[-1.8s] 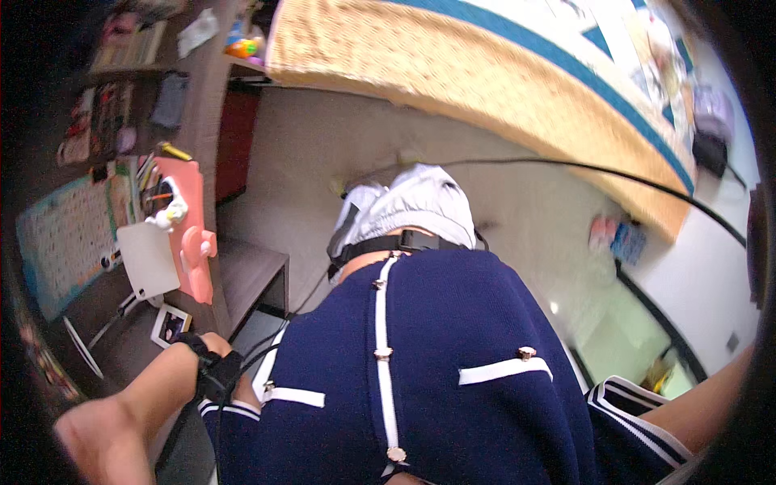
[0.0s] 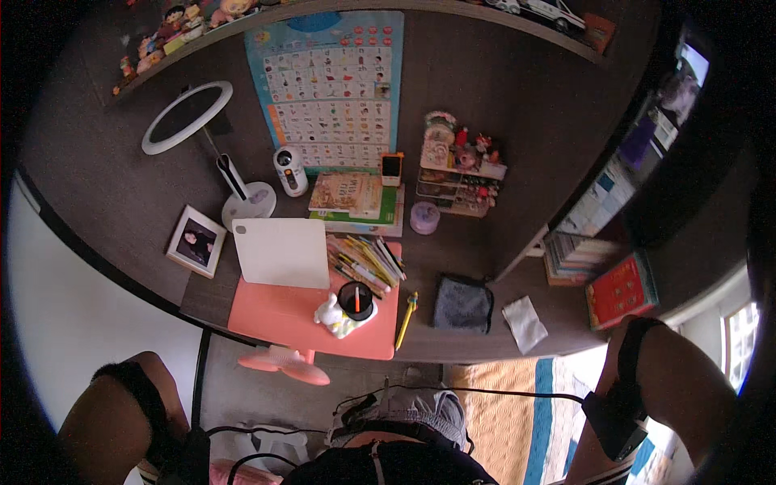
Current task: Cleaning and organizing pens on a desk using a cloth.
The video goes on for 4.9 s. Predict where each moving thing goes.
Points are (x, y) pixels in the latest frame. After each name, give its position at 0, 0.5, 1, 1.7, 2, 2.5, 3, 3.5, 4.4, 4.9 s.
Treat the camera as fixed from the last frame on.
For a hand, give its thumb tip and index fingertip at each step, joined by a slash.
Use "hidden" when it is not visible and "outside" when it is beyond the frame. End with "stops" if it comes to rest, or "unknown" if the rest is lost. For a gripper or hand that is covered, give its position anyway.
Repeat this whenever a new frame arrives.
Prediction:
white wipe cloth: (525, 324) (525, 324) (525, 324) (525, 324) (525, 324) (525, 324) (525, 324) (503, 301) (424, 282) (423, 259)
thin pink patterned pencil: hidden hidden hidden hidden hidden (378, 274) (387, 312) (390, 300) (408, 309) (402, 288)

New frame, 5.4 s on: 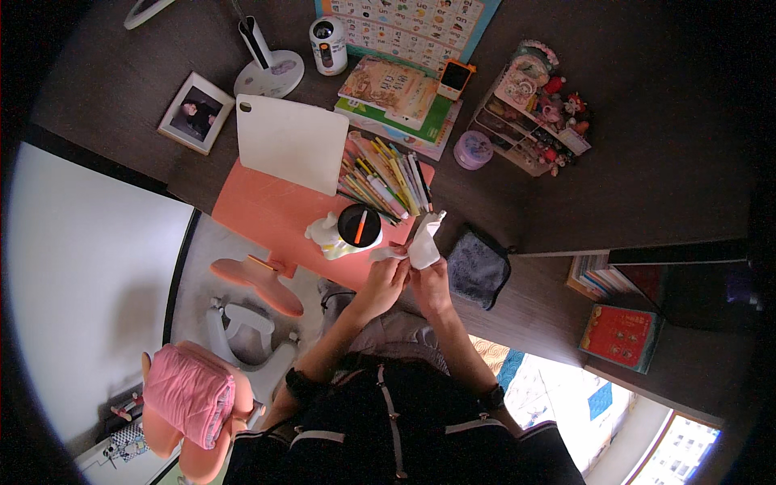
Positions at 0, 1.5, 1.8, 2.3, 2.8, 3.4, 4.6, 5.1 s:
white wipe cloth: (422, 245) (447, 274) (448, 246) (438, 249) stops
thin pink patterned pencil: (404, 252) (312, 233) (305, 230) (339, 215) (345, 214) (342, 219) (352, 217) (352, 217)
yellow pen with cartoon topper: (414, 261) (414, 261) (414, 261) (417, 263) (371, 194) (346, 204) (371, 221) (371, 221)
thick pink and white pen: (388, 199) (388, 199) (388, 199) (388, 199) hidden hidden (406, 185) (404, 267)
left hand: (409, 266)/(408, 259) (280, 218)/(285, 209) (277, 221)/(277, 211) (329, 206)/(330, 200) (339, 207)/(338, 197) (339, 207)/(332, 196) (306, 247)/(297, 229) (402, 260)/(403, 253)
right hand: (415, 253)/(408, 247) (445, 262)/(445, 261) (446, 243)/(459, 234) (421, 250)/(444, 232) (378, 186)/(379, 172) (346, 212)/(345, 189) (415, 204)/(417, 203) (428, 273)/(424, 264)

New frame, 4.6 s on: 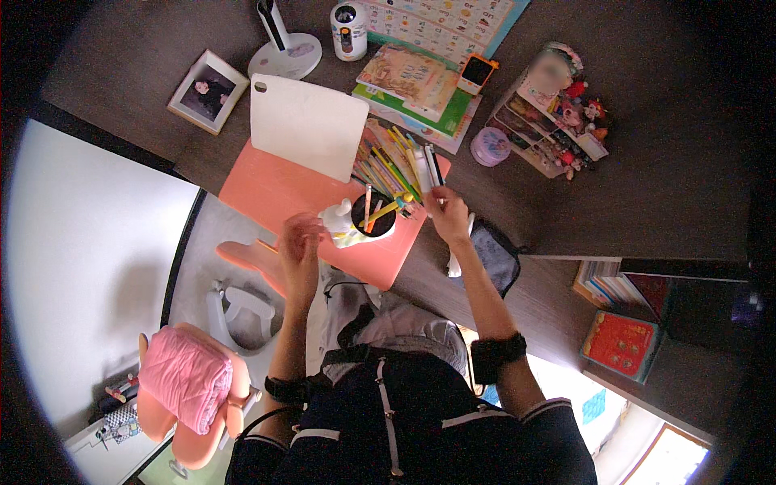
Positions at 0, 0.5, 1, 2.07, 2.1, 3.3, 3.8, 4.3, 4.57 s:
white wipe cloth: (458, 252) (458, 252) (465, 237) (466, 286) (465, 283) (459, 280) (472, 271) (463, 283) (430, 301)
thick pink and white pen: (423, 176) (417, 259) (398, 255) (419, 277) (420, 269) (408, 264) (433, 257) (426, 263) (408, 254)
left hand: (318, 233)/(310, 215) (416, 252)/(417, 245) (393, 248)/(404, 247) (424, 279)/(418, 288) (422, 275)/(415, 278) (415, 269)/(402, 260) (422, 275)/(418, 251) (417, 278)/(408, 263) (393, 243)/(390, 221)
right hand: (430, 196)/(431, 195) (440, 267)/(437, 258) (461, 243)/(475, 230) (474, 242)/(456, 250) (474, 241)/(455, 246) (478, 235)/(447, 235) (494, 226)/(470, 237) (470, 226)/(451, 249) (403, 271)/(399, 247)

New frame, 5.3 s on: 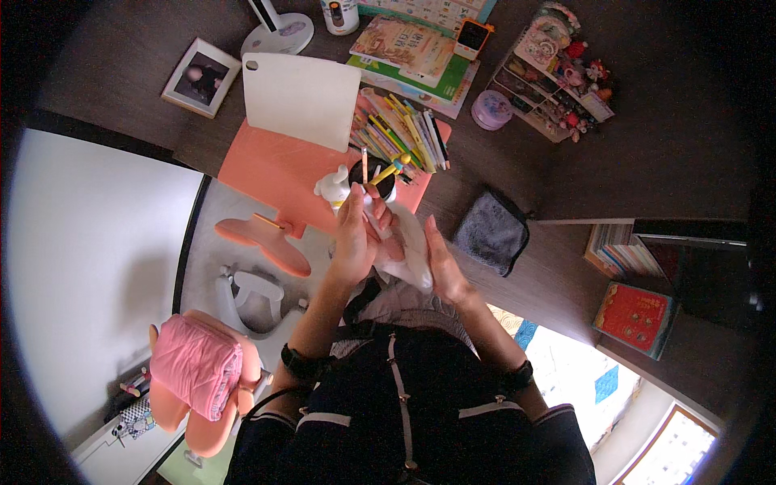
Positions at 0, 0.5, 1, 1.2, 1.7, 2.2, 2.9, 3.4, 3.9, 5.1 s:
white wipe cloth: (410, 250) (407, 283) (398, 264) (407, 273) (394, 261) (413, 265) (390, 262) (399, 269) (420, 260) (444, 197)
yellow pen with cartoon topper: (389, 171) (389, 171) (389, 171) (389, 171) (389, 171) (389, 171) (389, 171) (389, 171) (389, 171) (365, 158)
thick pink and white pen: (382, 234) (392, 233) (391, 224) (389, 235) (384, 223) (399, 229) (385, 231) (377, 235) (330, 186) (353, 162)
left hand: (347, 187)/(371, 195) (376, 199)/(392, 217) (358, 189)/(375, 199) (353, 188)/(373, 199) (341, 185)/(357, 192) (370, 186)/(386, 197) (355, 191)/(371, 201) (339, 191)/(358, 201) (280, 169)/(301, 165) (355, 161)/(358, 154)
right hand: (425, 227)/(403, 230) (407, 246)/(385, 252) (399, 229)/(401, 230) (394, 242)/(382, 248) (405, 233)/(407, 234) (407, 219)/(388, 239) (379, 236)/(388, 223) (387, 239)/(383, 261) (410, 255)/(407, 251) (365, 157)/(364, 142)

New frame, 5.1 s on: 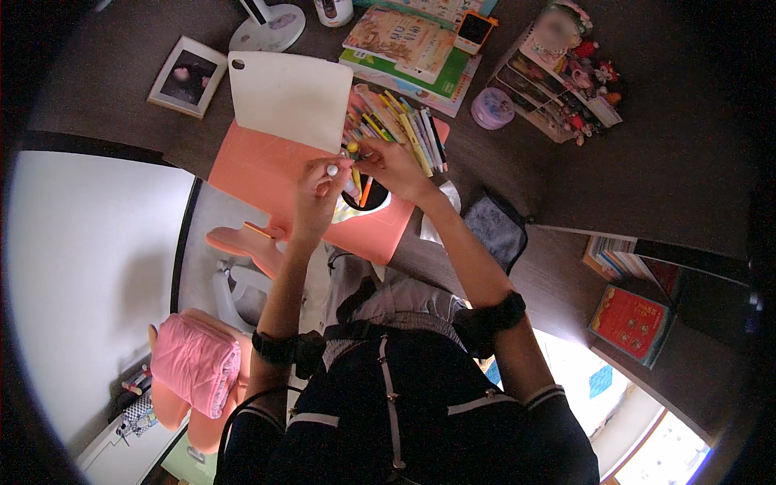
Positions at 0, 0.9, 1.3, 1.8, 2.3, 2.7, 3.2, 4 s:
white wipe cloth: (439, 216) (439, 216) (439, 216) (439, 216) (439, 216) (439, 216) (439, 216) (456, 199)
thick pink and white pen: (341, 179) (355, 187) stops
thick pale yellow pen: (416, 145) (416, 145) (416, 145) (416, 145) (411, 144) (414, 171) (391, 217) (399, 211)
left hand: (345, 170)/(348, 162) (361, 178)/(352, 165) (359, 182)/(348, 168) (359, 184)/(341, 163) (335, 188)/(316, 171) (372, 200)/(372, 190) (390, 202)/(401, 195) (389, 215)/(406, 222)
right hand: (356, 164)/(355, 147) (377, 179)/(374, 174) (373, 177)/(371, 173) (367, 180)/(367, 168) (424, 169)/(434, 165) (430, 211)/(432, 202) (427, 248)/(424, 239) (448, 208)/(454, 196)

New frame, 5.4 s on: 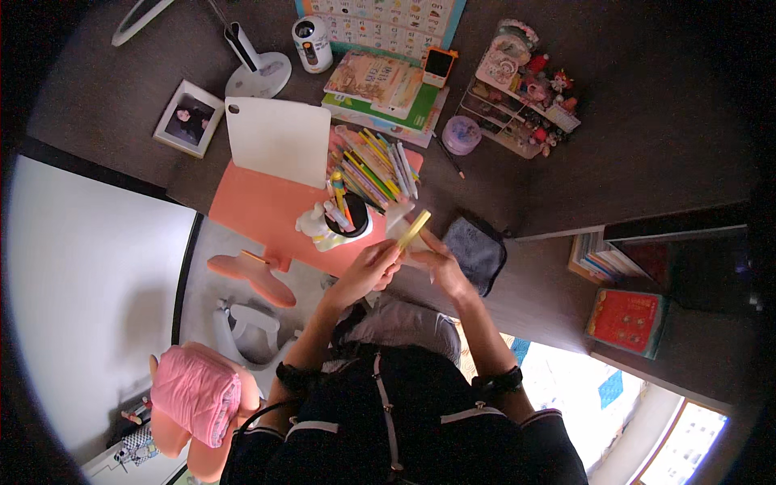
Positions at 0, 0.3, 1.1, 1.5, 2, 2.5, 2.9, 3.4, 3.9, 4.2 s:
white wipe cloth: (403, 222) (433, 245) (451, 252) (450, 242) (401, 280) (397, 276) (393, 280) (413, 244) stops
thick pale yellow pen: (406, 238) (408, 247) (423, 262) (407, 247) (397, 239) (383, 236) (364, 231) (346, 230) (375, 195) (354, 201)
left hand: (397, 247)/(401, 260) (407, 252)/(405, 260) (415, 267)/(413, 279) (407, 263)/(409, 256) (402, 259)/(402, 251) (393, 253)/(395, 246) (365, 234)/(369, 228) (348, 231)/(352, 222) (366, 260)/(369, 249) (350, 257)/(356, 250)
right hand: (415, 251)/(409, 221) (465, 213)/(435, 218) (476, 218)/(463, 234) (475, 228)/(454, 223) (421, 242)/(393, 254) (412, 245)/(392, 265) (397, 261)/(396, 261) (396, 250)/(398, 236) (390, 188)/(396, 178) (349, 197)/(358, 180)

